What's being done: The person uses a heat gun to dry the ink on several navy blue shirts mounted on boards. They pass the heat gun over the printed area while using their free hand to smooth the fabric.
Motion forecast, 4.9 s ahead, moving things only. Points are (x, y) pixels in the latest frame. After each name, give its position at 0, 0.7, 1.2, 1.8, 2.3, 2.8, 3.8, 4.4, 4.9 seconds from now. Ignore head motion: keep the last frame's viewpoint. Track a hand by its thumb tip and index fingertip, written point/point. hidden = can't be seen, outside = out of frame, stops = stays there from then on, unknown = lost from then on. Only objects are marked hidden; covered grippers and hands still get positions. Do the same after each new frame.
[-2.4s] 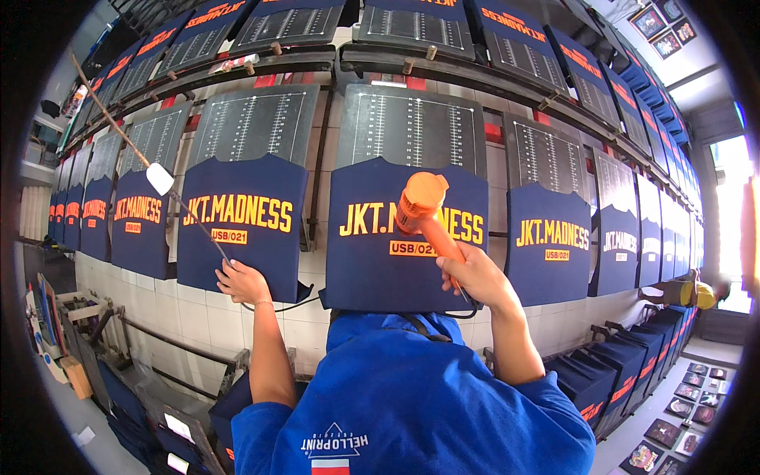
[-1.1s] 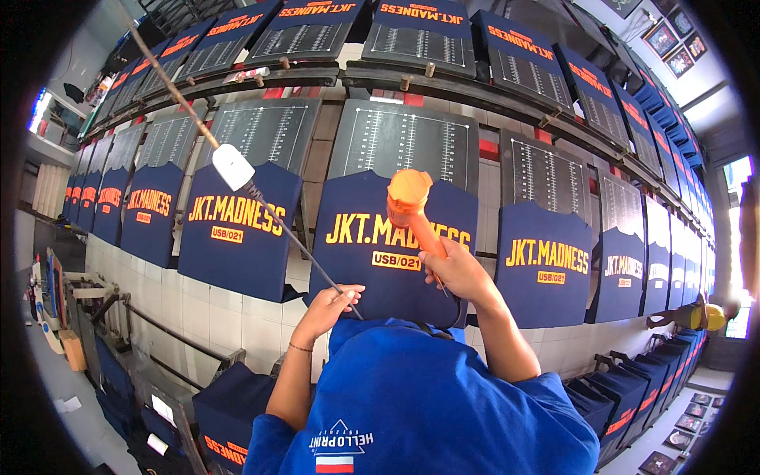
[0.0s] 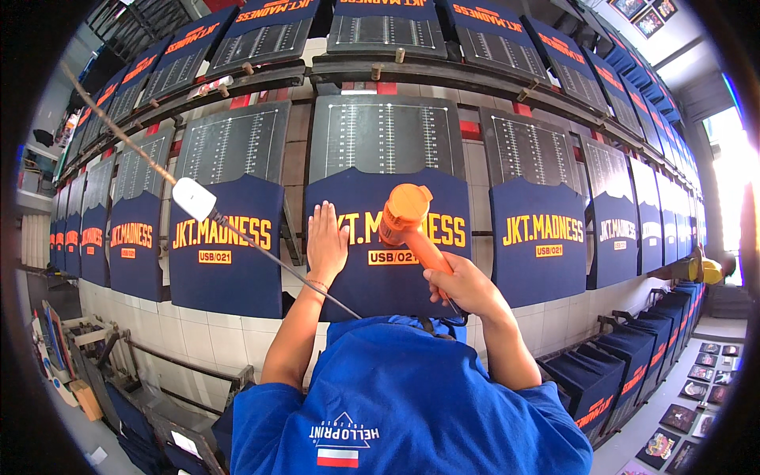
orange heat gun: (411, 226) (429, 198) (436, 226) (444, 208) (440, 212) (450, 225) (430, 211) (467, 237) (459, 216)
left hand: (345, 226)/(329, 205) (349, 233)/(332, 210) (345, 231)/(327, 209) (347, 240)/(330, 216) (347, 237)/(330, 214) (339, 220)/(323, 198) (348, 236)/(330, 213) (343, 230)/(325, 209) (355, 256)/(338, 231)
right hand: (424, 273)/(427, 275) (434, 244)/(437, 248) (444, 272)/(447, 275) (447, 253)/(450, 255) (446, 259)/(447, 262) (457, 272)/(458, 272) (439, 260)/(441, 262) (473, 285)/(472, 282) (463, 264)/(464, 264)

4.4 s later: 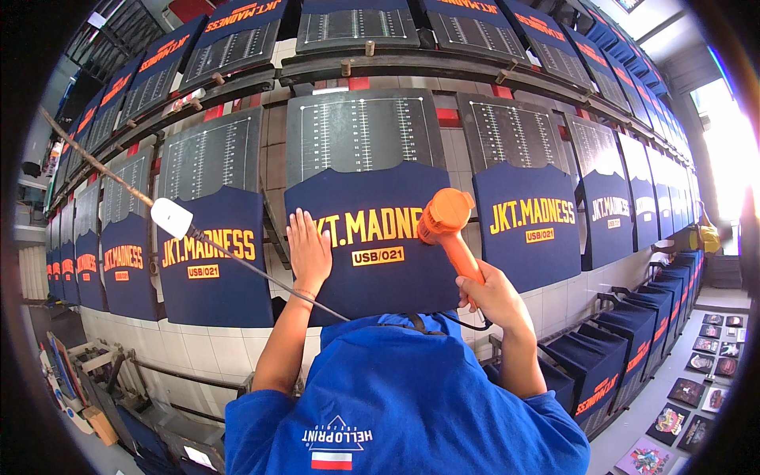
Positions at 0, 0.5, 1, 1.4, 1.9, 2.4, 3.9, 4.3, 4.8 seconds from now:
orange heat gun: (449, 230) (438, 210) (458, 204) (453, 198) (462, 211) (455, 223) (470, 200) (470, 219) (437, 245)
power cord with white plug: (190, 232) (190, 232) (190, 232) (190, 232) (190, 232) (186, 234) (153, 224) (140, 237) (132, 219)
left hand: (325, 233)/(305, 214) (340, 258)/(321, 234) (331, 231)/(314, 210) (337, 246)/(319, 224) (336, 250)/(320, 227) (289, 275)/(290, 266) (232, 298)/(233, 305) (216, 308)/(219, 309) (244, 281)/(223, 273)
right hand: (459, 280)/(458, 276) (447, 259)/(448, 259) (459, 250)/(460, 252) (458, 242)/(458, 247) (467, 260)/(468, 262) (467, 271)/(467, 272) (481, 244)/(478, 245) (475, 266)/(474, 270) (439, 295)/(439, 296)

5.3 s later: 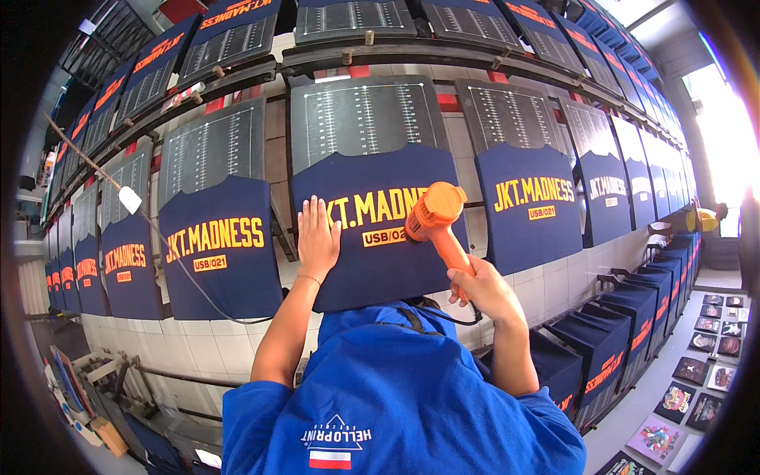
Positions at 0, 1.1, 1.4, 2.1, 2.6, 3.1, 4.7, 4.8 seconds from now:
orange heat gun: (438, 222) (414, 220) (407, 221) (393, 224) (381, 221) (374, 231) (563, 181) (556, 176)
power cord with white plug: (138, 210) (138, 210) (138, 210) (138, 210) (138, 210) (138, 210) (387, 221) (371, 229)
left hand: (336, 222)/(320, 200) (344, 256)/(326, 232) (342, 253)/(323, 230) (315, 263)/(295, 240) (246, 262)/(223, 259) (181, 259)/(180, 256) (391, 280)/(385, 278) (382, 283)/(370, 282)
right hand: (447, 270)/(448, 272) (429, 272)/(430, 271) (424, 271)/(426, 272) (410, 274)/(413, 275) (398, 272)/(403, 272) (392, 282)/(399, 281) (582, 209)/(566, 197) (573, 198)/(556, 189)

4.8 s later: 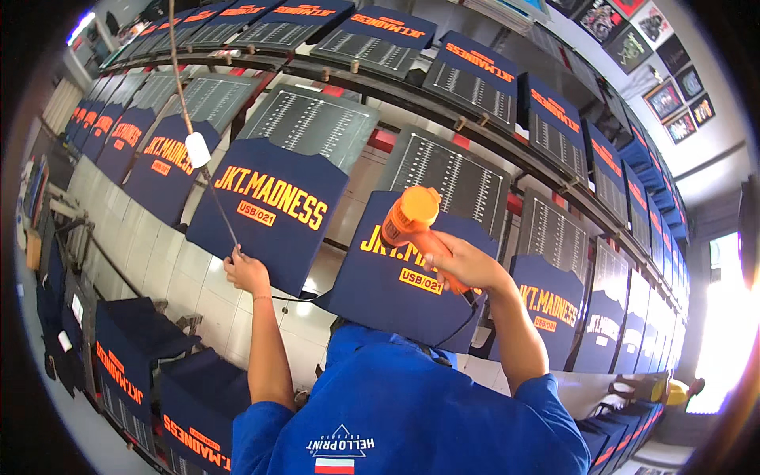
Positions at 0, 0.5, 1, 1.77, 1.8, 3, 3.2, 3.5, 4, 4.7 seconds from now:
orange heat gun: (417, 224) (408, 210) (402, 211) (396, 225) (395, 227) (404, 212) (406, 209) (397, 232) (403, 236) (419, 216)
right hand: (426, 256)/(418, 244) (413, 239)/(409, 233) (408, 242)/(403, 234) (404, 256)/(398, 245) (404, 257)/(398, 246) (409, 241)/(406, 234) (411, 239)/(408, 231) (406, 261)/(403, 252) (415, 265)/(410, 256) (425, 244)/(422, 237)

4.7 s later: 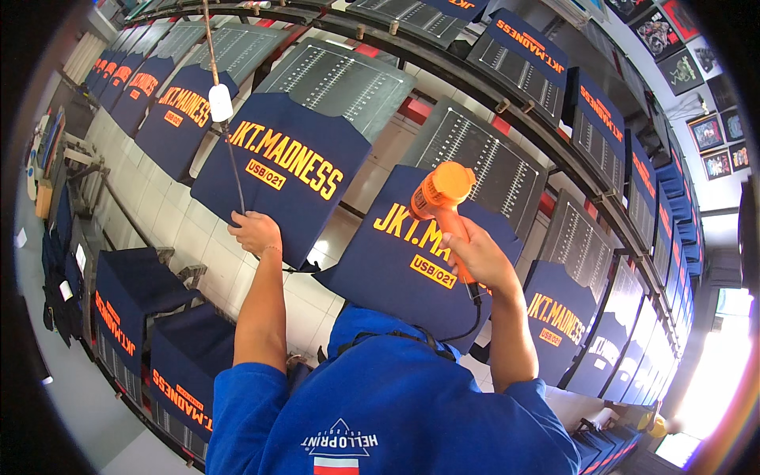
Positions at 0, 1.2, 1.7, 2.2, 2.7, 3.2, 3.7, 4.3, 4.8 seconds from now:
orange heat gun: (444, 203) (444, 233) (458, 220) (462, 222) (475, 226) (464, 251) (472, 254) (486, 252) (483, 251)
power cord with white plug: (224, 122) (227, 120) (334, 159) (397, 128) (416, 115) stops
left hand: (248, 212)/(232, 214) (242, 214)/(234, 211) (342, 295)/(347, 300) (376, 279)/(388, 291) (377, 240)/(378, 219) (400, 237)/(400, 206) (413, 213)/(411, 184) (402, 235)/(405, 203) (401, 244)/(400, 212)
right hand: (446, 236)/(444, 226) (446, 271)/(444, 255) (456, 254)/(454, 248) (460, 254)/(459, 254) (466, 257)/(465, 257) (456, 286)/(456, 284) (461, 287)/(462, 286) (472, 285)/(472, 284) (470, 284)/(470, 284)

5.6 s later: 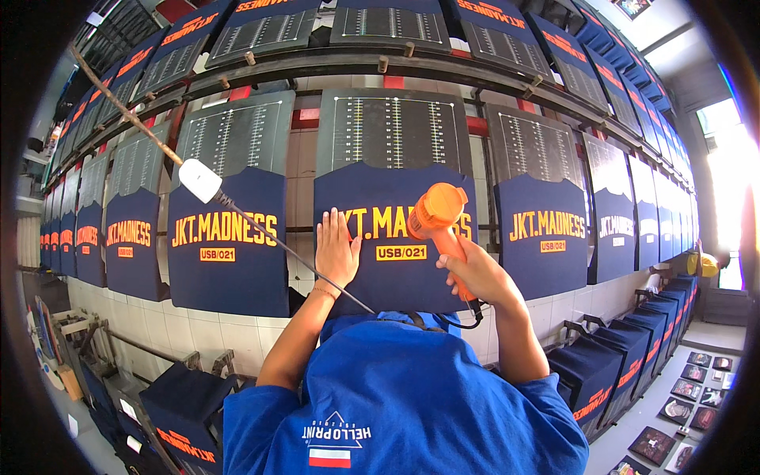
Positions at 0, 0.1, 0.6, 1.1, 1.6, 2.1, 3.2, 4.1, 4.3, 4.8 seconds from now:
orange heat gun: (439, 222) (439, 215) (446, 217) (453, 209) (460, 223) (477, 202) (490, 232) (486, 210) (491, 209) (498, 211)
power cord with white plug: (217, 195) (217, 195) (217, 195) (217, 195) (217, 195) (217, 195) (236, 158) (215, 181) stops
left hand: (358, 238)/(340, 213) (360, 247)/(341, 220) (355, 259)/(334, 237) (368, 266)/(345, 246) (351, 223)/(328, 203) (359, 250)/(338, 228) (374, 301)/(378, 308) (343, 276)/(341, 265) (345, 237)/(333, 215) (356, 237)/(345, 211)
right hand: (442, 259)/(445, 257) (441, 249)/(442, 247) (453, 249)/(451, 242) (462, 240)/(458, 234) (469, 255)/(466, 249) (478, 232)/(475, 226) (493, 263)/(488, 253) (485, 239)/(481, 234) (487, 237)/(483, 234) (494, 237)/(490, 236)

